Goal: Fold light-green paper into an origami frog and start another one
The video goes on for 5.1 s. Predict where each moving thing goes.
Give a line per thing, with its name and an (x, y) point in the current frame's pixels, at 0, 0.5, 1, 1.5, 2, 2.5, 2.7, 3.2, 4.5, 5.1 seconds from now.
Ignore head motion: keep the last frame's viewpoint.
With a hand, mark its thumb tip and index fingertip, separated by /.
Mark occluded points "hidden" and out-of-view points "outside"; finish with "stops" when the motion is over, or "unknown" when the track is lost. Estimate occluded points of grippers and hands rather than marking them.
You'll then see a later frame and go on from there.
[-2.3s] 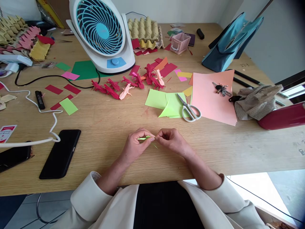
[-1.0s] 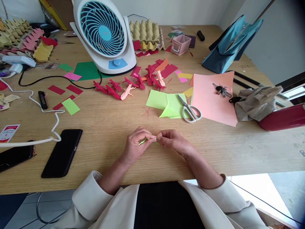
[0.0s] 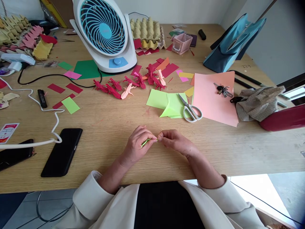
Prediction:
light-green origami frog: (147, 141) (149, 141) (144, 139) (145, 138) (146, 139) (147, 137) (148, 136) (147, 139) (152, 135) (154, 136)
left hand: (156, 139)/(156, 141) (153, 139)/(155, 141) (153, 136)/(153, 138) (154, 136)/(152, 138) (154, 136)/(152, 140) (153, 134)/(153, 135) (155, 135)/(157, 136) (156, 137)/(156, 139) (152, 134)/(152, 127) (139, 131)/(150, 128)
right hand: (157, 138)/(159, 143) (158, 136)/(159, 139) (158, 137)/(157, 138) (158, 136)/(156, 138) (159, 137)/(158, 141) (153, 140)/(154, 138) (152, 142)/(154, 143) (154, 141)/(155, 143) (153, 138)/(157, 139) (156, 135)/(157, 137)

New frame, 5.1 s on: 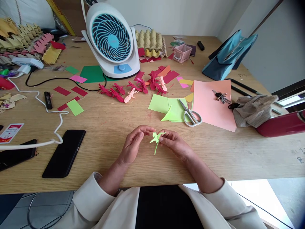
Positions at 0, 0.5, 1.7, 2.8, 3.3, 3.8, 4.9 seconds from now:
light-green origami frog: (156, 139) (157, 146) (155, 140) (152, 141) (152, 139) (154, 139) (155, 140)
left hand: (143, 133)/(153, 131) (157, 146)/(158, 141) (157, 141)/(155, 129) (157, 139)/(154, 140) (154, 139)/(155, 139) (157, 140)/(158, 139) (158, 141)/(158, 142)
right hand: (158, 138)/(159, 140) (157, 145)/(156, 143) (158, 136)/(161, 137) (158, 139)/(156, 141) (156, 139)/(158, 140) (159, 138)/(161, 141) (159, 137)/(161, 142)

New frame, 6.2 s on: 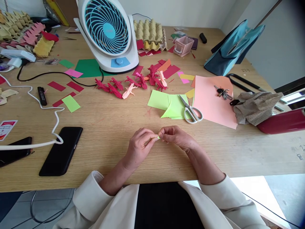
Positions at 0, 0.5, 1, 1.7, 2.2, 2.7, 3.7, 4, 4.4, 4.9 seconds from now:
right hand: (158, 136)/(160, 139) (158, 136)/(159, 138) (157, 137)/(160, 137) (157, 137)/(159, 134) (159, 134)/(161, 130) (157, 137)/(160, 133) (157, 136)/(160, 139) (157, 134)/(161, 139) (159, 133)/(162, 138) (158, 136)/(157, 135)

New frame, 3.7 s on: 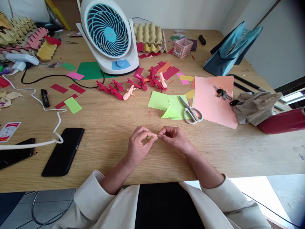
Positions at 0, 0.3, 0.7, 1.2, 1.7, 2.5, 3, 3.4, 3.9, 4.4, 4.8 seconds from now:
light-green origami frog: (152, 137) (153, 138) (153, 137) (154, 136) (154, 136) (154, 135) (148, 135) (149, 133) (151, 127) (152, 127) (150, 129)
left hand: (156, 136)/(156, 138) (156, 137)/(156, 139) (155, 137)/(155, 139) (155, 136)/(154, 139) (154, 136)/(154, 139) (151, 133)/(149, 135) (149, 128)/(147, 130) (151, 130)/(149, 125) (151, 131)/(149, 129) (152, 132)/(147, 123) (151, 132)/(147, 119)

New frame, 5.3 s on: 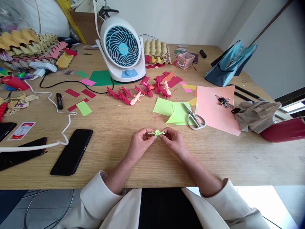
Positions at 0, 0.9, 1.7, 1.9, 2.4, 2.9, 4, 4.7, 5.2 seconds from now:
light-green origami frog: (157, 133) (157, 133) (157, 133) (155, 132) (153, 131) (154, 135) (154, 140) (158, 138) (159, 137)
left hand: (158, 136)/(155, 135) (159, 136)/(157, 136) (157, 136)/(157, 136) (155, 133)/(153, 136) (155, 133)/(150, 128) (158, 136)/(160, 133) (158, 134)/(158, 137) stops

